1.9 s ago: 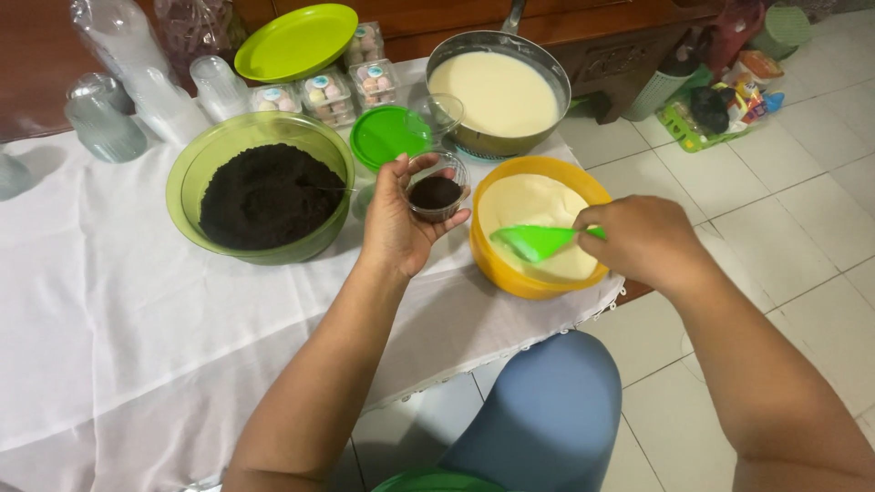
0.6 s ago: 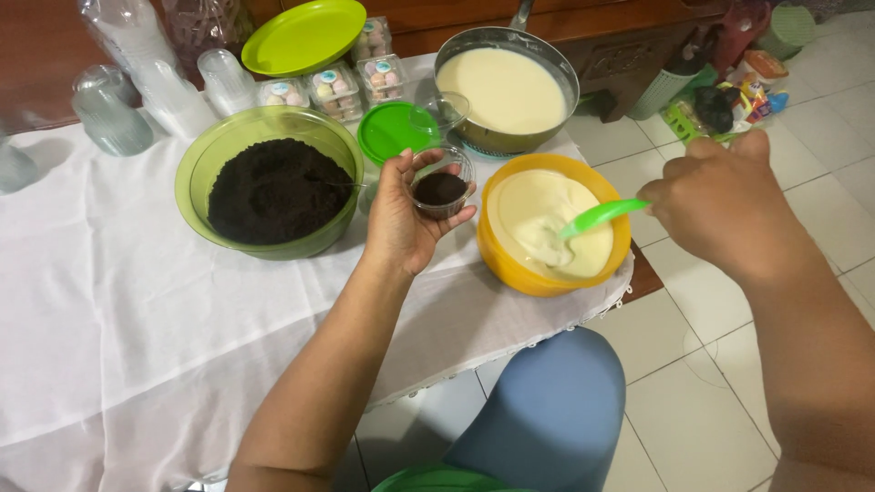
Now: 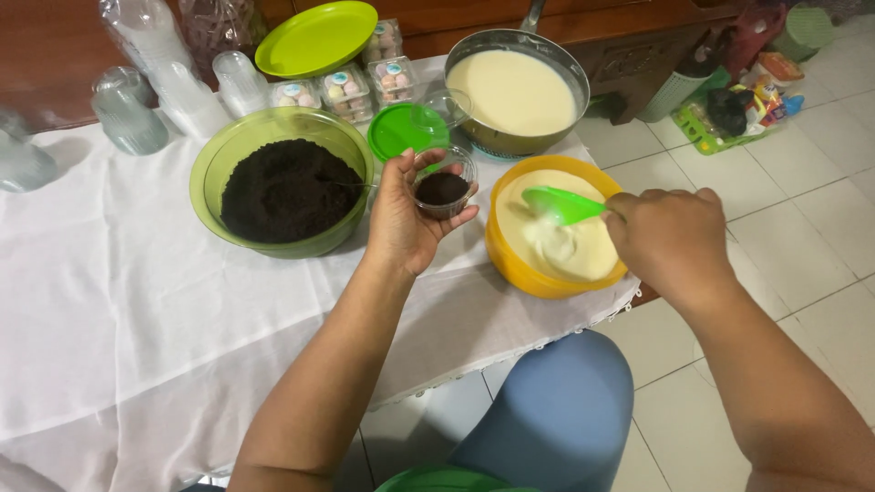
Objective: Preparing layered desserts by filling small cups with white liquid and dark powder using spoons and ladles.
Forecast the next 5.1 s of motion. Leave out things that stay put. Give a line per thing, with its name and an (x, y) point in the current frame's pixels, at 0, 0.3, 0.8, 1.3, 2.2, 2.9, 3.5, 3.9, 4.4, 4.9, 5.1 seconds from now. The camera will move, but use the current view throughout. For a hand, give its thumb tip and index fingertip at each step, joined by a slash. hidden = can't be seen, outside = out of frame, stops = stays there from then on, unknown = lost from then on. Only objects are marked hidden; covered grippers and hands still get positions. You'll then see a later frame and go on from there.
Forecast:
green plastic ladle: (591, 208) (579, 229) (606, 249) (590, 222) (591, 216) (599, 254) (594, 210) (574, 242) (595, 185) (554, 211) (561, 230)
right hand: (617, 219)/(620, 221) (597, 233)/(595, 238) (621, 240)/(628, 252) (616, 216)/(621, 221) (616, 216)/(621, 221) (612, 249)/(615, 267) (617, 212)/(624, 219) (595, 240)/(601, 247) (612, 195)/(619, 209) (571, 219)/(574, 217) (583, 239)/(583, 232)

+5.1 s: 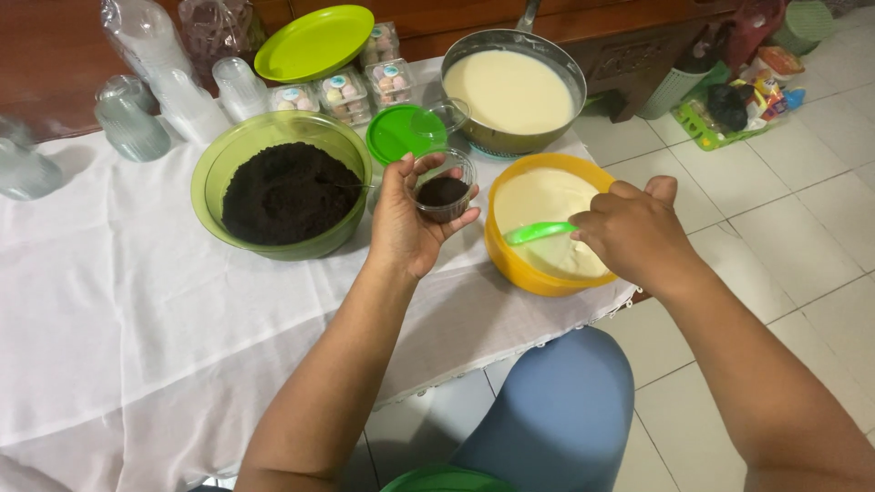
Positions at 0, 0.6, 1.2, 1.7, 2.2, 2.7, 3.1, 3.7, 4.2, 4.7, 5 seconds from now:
green plastic ladle: (558, 227) (590, 240) (609, 238) (593, 229) (568, 228) (571, 216) (606, 178) (554, 227) (602, 248) (569, 229) (575, 234)
right hand: (580, 236)/(580, 229) (609, 240)/(615, 247) (634, 234)/(636, 239) (619, 224)/(625, 224) (589, 226)/(593, 229) (587, 217)/(591, 221) (626, 178)/(639, 193) (573, 235)/(574, 228) (623, 250)/(628, 247) (583, 231)/(587, 236) (589, 232)/(590, 237)

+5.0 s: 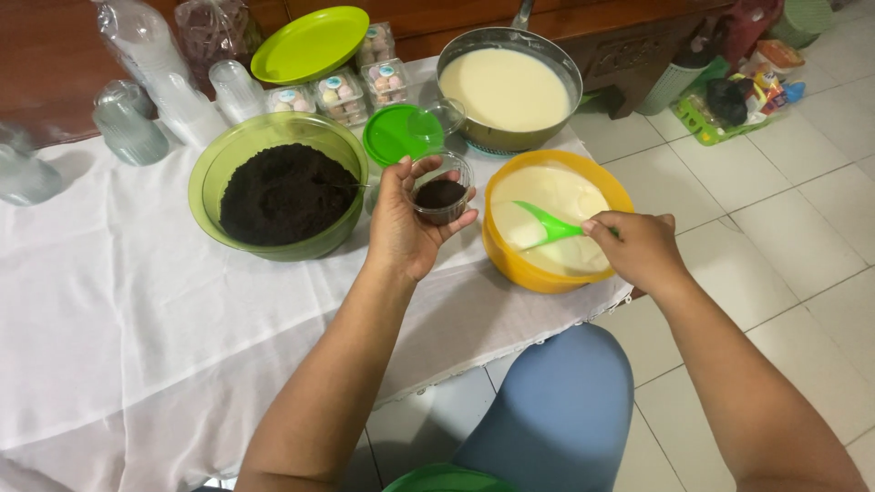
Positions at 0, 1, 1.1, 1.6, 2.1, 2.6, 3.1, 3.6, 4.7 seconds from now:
green plastic ladle: (571, 230) (619, 222) (619, 220) (626, 218) (666, 168) (641, 160) (639, 163) (629, 178) (636, 180)
small clear cup with hinged lid: (439, 189) (458, 191) (461, 192) (471, 196) (533, 194) (540, 193) (535, 189) stops
left hand: (404, 160)/(440, 162) (422, 162)/(455, 163) (426, 162)/(458, 163) (440, 166)/(470, 168) (504, 158)/(531, 166) (514, 151)/(544, 156) (500, 157)/(532, 163) stops
right hand: (585, 228)/(587, 233) (651, 224)/(642, 235) (652, 225)/(645, 232) (660, 221)/(657, 226) (707, 169)/(700, 181) (679, 166)/(691, 172) (681, 194)/(684, 183) (661, 203)/(670, 200) (673, 188)/(657, 204)

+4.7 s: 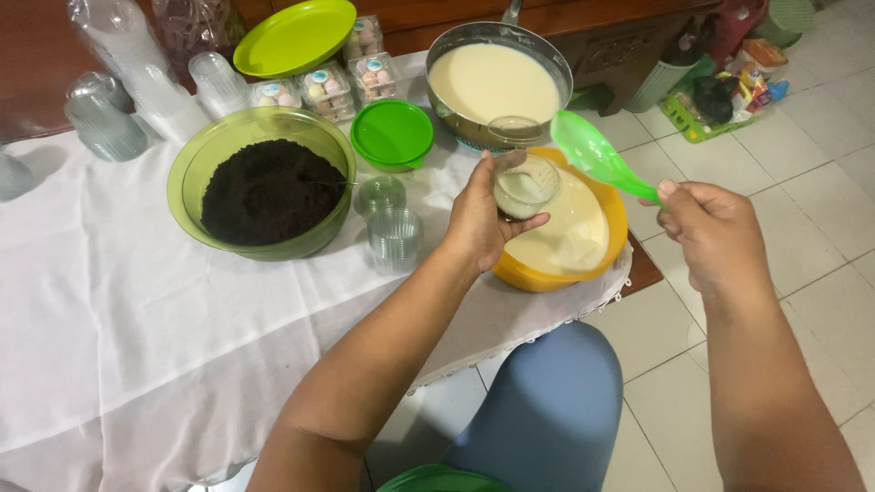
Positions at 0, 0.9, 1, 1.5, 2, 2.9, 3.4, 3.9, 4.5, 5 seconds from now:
green plastic ladle: (626, 178) (600, 242) (595, 238) (606, 235) stops
small clear cup with hinged lid: (525, 186) (442, 175) (425, 174) (117, 224) outside outside outside stops
stack of clear ribbed cups: (11, 176) (11, 176) (11, 176) (11, 176) (11, 176) (11, 176) (11, 176) outside outside outside
left hand: (485, 157)/(523, 156) (397, 142)/(439, 144) (378, 141)/(422, 142) (29, 210)/(92, 193) outside outside outside stops
right hand: (663, 186)/(647, 203) (605, 240)/(600, 231) (589, 234)/(586, 225) (265, 250)/(266, 237) (8, 250)/(22, 258) outside outside outside outside outside

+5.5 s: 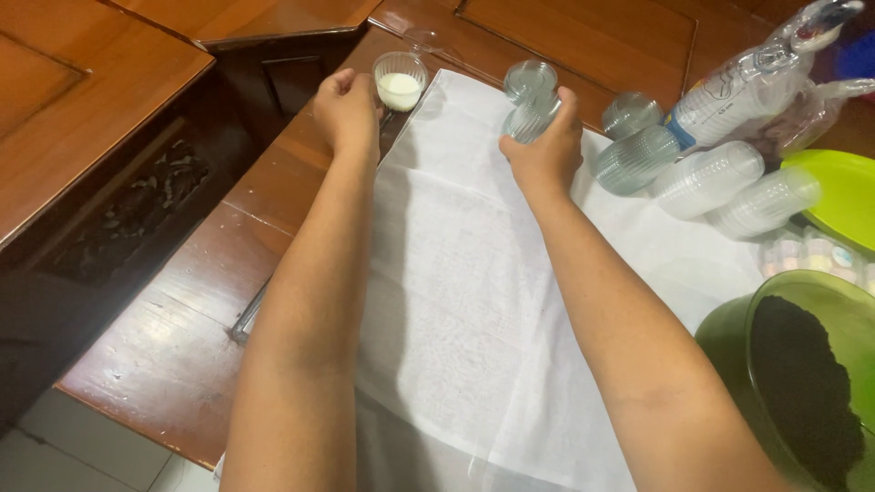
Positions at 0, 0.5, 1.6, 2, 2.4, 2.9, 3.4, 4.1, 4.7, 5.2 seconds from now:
stack of clear ribbed cups: (530, 119) (566, 144) hidden hidden (709, 303) (704, 296) stops
left hand: (367, 79)/(362, 74) (491, 140)/(490, 155) (660, 231)/(659, 246) (654, 228)/(660, 245) (713, 256)/(702, 254) outside outside outside outside outside
right hand: (504, 141)/(563, 89) (533, 163)/(614, 117) (666, 277)/(697, 246) (647, 287)/(687, 240) (817, 368)/(810, 355) outside outside outside outside outside

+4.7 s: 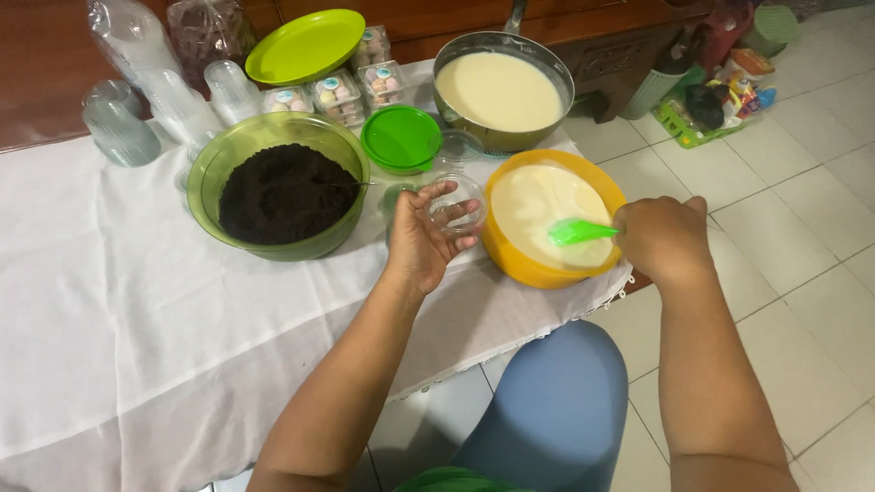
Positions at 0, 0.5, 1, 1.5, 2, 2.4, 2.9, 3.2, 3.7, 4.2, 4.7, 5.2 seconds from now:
green plastic ladle: (607, 231) (607, 234) (615, 253) stops
small clear cup with hinged lid: (453, 204) (434, 205) (228, 197) (193, 209) (188, 218) (183, 221) (179, 214) (217, 179) (242, 172) (256, 182) (271, 205) (254, 205)
metal spoon: (355, 184) (355, 184) (361, 182) (346, 156) (335, 179) (329, 181) (331, 165) (317, 117) (262, 133) (298, 164) (287, 153) (294, 167)
left hand: (422, 191)/(453, 186) (399, 193)/(437, 186) (165, 209)/(217, 174) (131, 228)/(167, 192) (128, 236)/(171, 197) (121, 236)/(163, 199) (118, 230)/(154, 193) (151, 170)/(183, 147) (184, 168)/(228, 142) (204, 178)/(234, 149) (215, 177)/(282, 182) (202, 188)/(268, 181)
right hand: (622, 241)/(622, 242) (623, 236)/(620, 235) (372, 179)/(382, 177) (355, 148)/(355, 143) (327, 184)/(331, 176) (326, 186)/(332, 179) (330, 169)/(336, 164) (312, 118)/(315, 109) (249, 131)/(254, 126) (287, 161)/(297, 149) (270, 136)/(266, 128) (277, 154)/(278, 144)

